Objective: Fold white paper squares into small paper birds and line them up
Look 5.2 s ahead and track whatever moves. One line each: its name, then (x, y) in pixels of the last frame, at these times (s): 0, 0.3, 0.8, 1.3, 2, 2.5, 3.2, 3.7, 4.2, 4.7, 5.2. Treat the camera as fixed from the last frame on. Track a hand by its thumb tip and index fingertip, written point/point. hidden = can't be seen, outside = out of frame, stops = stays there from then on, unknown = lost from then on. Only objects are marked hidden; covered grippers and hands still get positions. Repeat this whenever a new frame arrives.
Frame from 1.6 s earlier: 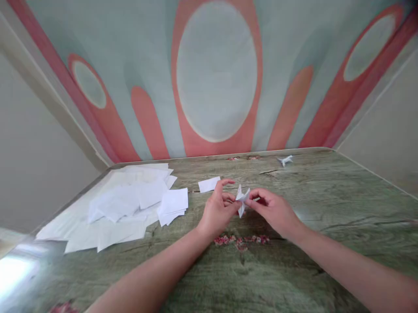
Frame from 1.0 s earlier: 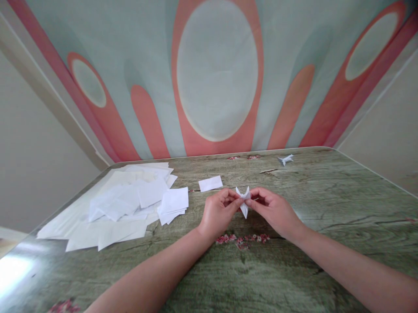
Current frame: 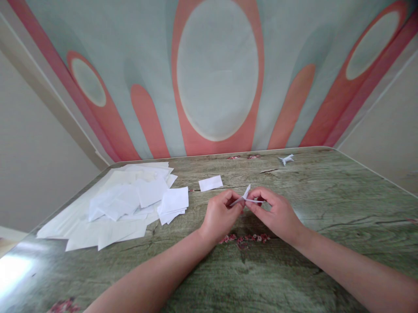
partly folded white paper bird: (246, 197) (246, 198) (245, 195) (243, 197) (242, 195) (240, 194) (242, 195) (240, 194) (238, 203) (238, 200) (239, 207)
left hand: (243, 203)/(243, 206) (239, 206)/(243, 209) (246, 199)/(244, 202) (244, 198)/(238, 194) (246, 198)/(242, 200) (245, 197)/(240, 201) (246, 200)/(240, 199) (246, 197)/(245, 191) (245, 204)/(243, 193) (243, 200)/(236, 192) (245, 207)/(240, 198)
right hand: (249, 203)/(249, 204) (247, 206)/(248, 205) (249, 199)/(250, 200) (248, 205)/(246, 207) (246, 201)/(248, 200) (248, 200)/(245, 200) (250, 200)/(250, 202) (247, 204)/(244, 198) (245, 212)/(240, 202) (246, 205)/(243, 201) (245, 205)/(245, 208)

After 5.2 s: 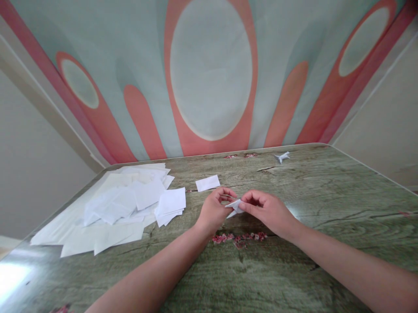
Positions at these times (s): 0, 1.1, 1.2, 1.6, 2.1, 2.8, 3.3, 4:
partly folded white paper bird: (236, 207) (242, 201) (242, 198) (241, 199) (239, 200) (237, 197) (242, 199) (238, 196)
left hand: (242, 207)/(236, 197) (241, 200)/(242, 190) (244, 205)/(243, 191) (243, 202)/(240, 195) (240, 196)/(237, 198) (241, 202)/(235, 189) (237, 204)/(240, 196) (241, 201)/(242, 197)
right hand: (241, 204)/(242, 207) (249, 194)/(246, 192) (250, 193)/(247, 191) (247, 196)/(242, 194) (245, 198)/(242, 197) (244, 199)/(245, 199) (248, 195)/(241, 194) (244, 200)/(241, 198)

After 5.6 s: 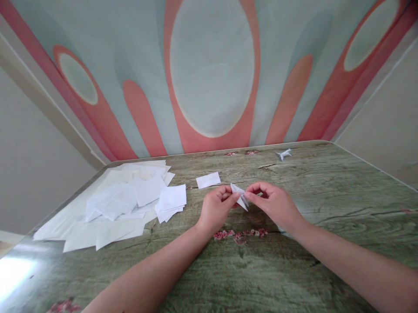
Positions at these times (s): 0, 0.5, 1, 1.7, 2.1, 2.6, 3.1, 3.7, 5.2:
right hand: (246, 194)/(247, 196) (247, 197)/(247, 199) (248, 196)/(247, 198) (245, 197)/(243, 192) (247, 195)/(241, 189) (244, 199)/(242, 199) (241, 199)/(242, 192) (245, 198)/(242, 197) (248, 198)/(242, 197)

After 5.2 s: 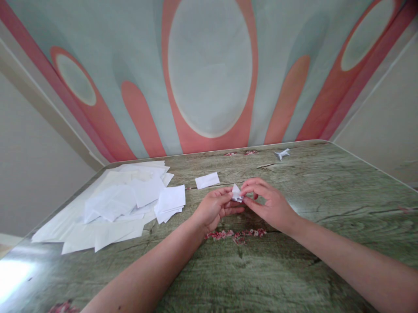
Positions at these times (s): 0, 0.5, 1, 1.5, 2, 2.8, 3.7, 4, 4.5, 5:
partly folded white paper bird: (237, 194) (242, 193) (240, 200) (238, 203) (240, 211) (243, 221) (241, 207) (240, 208) (234, 200) (237, 202)
left hand: (236, 194)/(240, 192) (246, 202)/(244, 192) (245, 200)/(241, 199) (246, 209)/(240, 206) (247, 216)/(241, 213) (248, 216)/(246, 223) (241, 202)/(241, 208) (242, 204)/(243, 211) (238, 192)/(238, 198) (242, 194)/(239, 201)
right hand: (247, 199)/(241, 197) (244, 196)/(249, 200) (243, 198)/(247, 206) (248, 199)/(241, 200) (242, 204)/(241, 204) (245, 209)/(245, 211) (246, 200)/(247, 203) (245, 201)/(245, 205) (245, 198)/(241, 192) (245, 201)/(242, 199)

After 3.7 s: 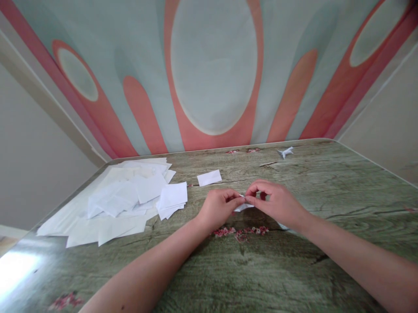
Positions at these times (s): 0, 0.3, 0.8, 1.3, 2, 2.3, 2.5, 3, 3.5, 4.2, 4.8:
partly folded white paper bird: (244, 204) (243, 206) (237, 197) (240, 199) (240, 202) (240, 206) (238, 207) (238, 205) (237, 202) stops
left hand: (244, 200)/(243, 206) (244, 202)/(246, 209) (241, 189)/(240, 196) (245, 192)/(241, 198) (247, 196)/(243, 202) (248, 202)/(242, 207) (250, 205)/(242, 209) (247, 201)/(241, 206) (245, 198)/(243, 203) (248, 200)/(244, 206) (246, 198)/(243, 202)
right hand: (249, 198)/(249, 200) (247, 198)/(248, 203) (247, 196)/(243, 189) (248, 198)/(244, 197) (251, 198)/(249, 200) (252, 200)/(246, 203) (249, 203)/(248, 206) (250, 200)/(251, 205) (251, 201)/(245, 201) (250, 199)/(248, 200) (248, 200)/(245, 202)

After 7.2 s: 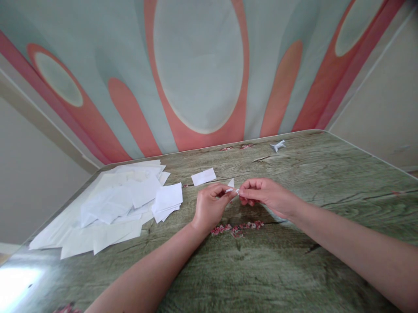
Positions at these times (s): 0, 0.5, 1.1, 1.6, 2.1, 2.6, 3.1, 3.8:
partly folded white paper bird: (232, 188) (231, 188) (234, 193) (235, 197) (233, 196) (233, 196) (233, 197) (230, 195)

